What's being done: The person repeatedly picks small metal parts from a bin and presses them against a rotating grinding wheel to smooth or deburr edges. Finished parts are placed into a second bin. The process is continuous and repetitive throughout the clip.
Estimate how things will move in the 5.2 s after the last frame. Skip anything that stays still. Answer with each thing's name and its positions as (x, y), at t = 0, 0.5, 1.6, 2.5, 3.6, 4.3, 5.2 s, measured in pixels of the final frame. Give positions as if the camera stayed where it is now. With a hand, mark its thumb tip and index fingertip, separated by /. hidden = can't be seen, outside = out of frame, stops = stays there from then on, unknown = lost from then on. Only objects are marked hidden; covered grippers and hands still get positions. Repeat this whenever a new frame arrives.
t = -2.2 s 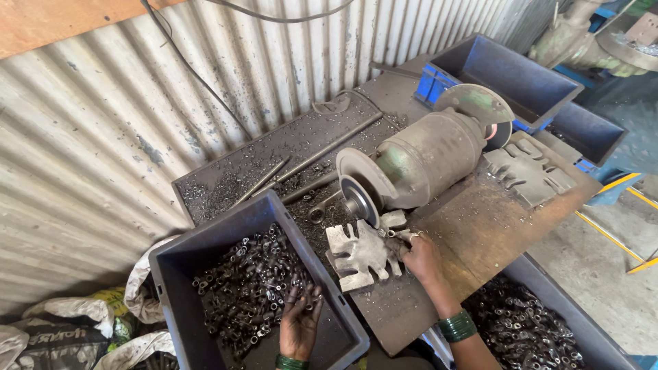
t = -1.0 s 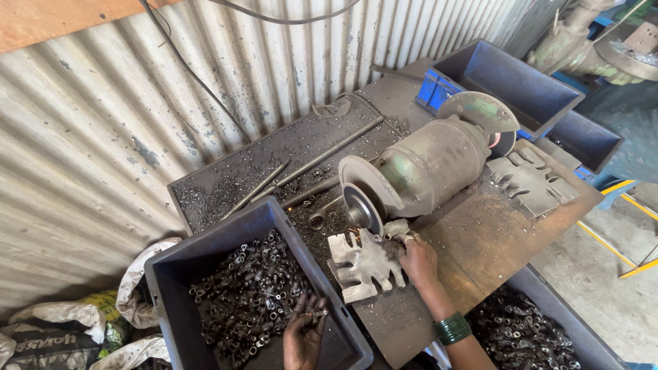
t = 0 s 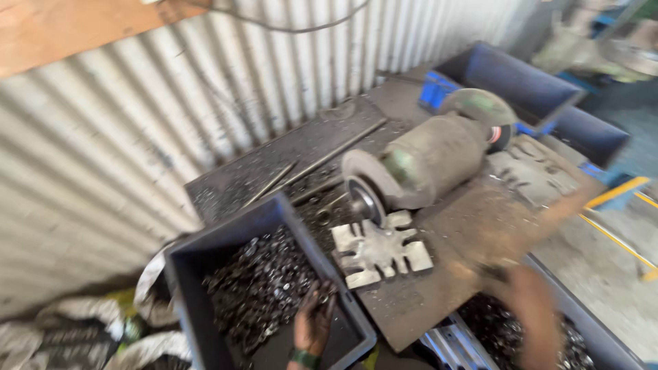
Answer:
small metal eye-end part: (326, 295) (363, 290) (398, 236) (395, 235) (394, 236) (396, 234) hidden
handful of small metal parts: hidden hidden (262, 294) (241, 290) (301, 313) (306, 310) (327, 314)
left hand: (315, 293)/(318, 279) (356, 283)/(361, 271) (288, 305)/(260, 280) (233, 272)/(236, 272) (292, 288)/(303, 285) (300, 287)/(307, 284) (322, 286)/(330, 283)
right hand: (478, 282)/(481, 268) (370, 299)/(364, 277) (414, 246)/(411, 232) (409, 246)/(407, 233) (404, 248)/(405, 238) (401, 248)/(405, 241) (343, 295)/(337, 278)

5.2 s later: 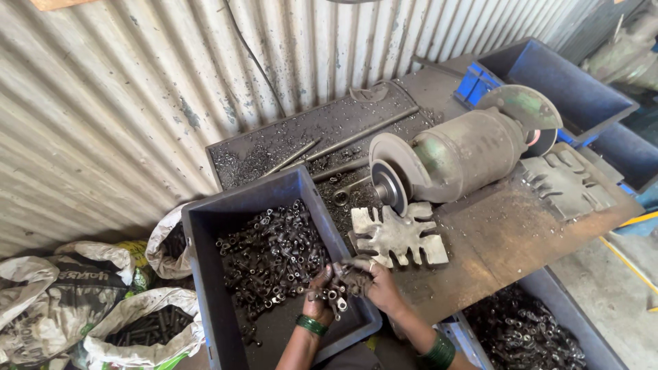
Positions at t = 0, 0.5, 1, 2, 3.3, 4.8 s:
small metal eye-end part: (340, 270) (411, 231) (412, 229) (412, 227) hidden hidden
left hand: (329, 266)/(337, 264) (316, 262)/(328, 269) (317, 270)/(324, 271) (318, 276)/(321, 270) (322, 270)/(322, 256) (320, 277)/(317, 262)
right hand: (348, 277)/(345, 260) (414, 239)/(422, 225) (417, 249)/(421, 235) (422, 236)/(423, 225) (498, 275)/(507, 260) (420, 238)/(419, 224)

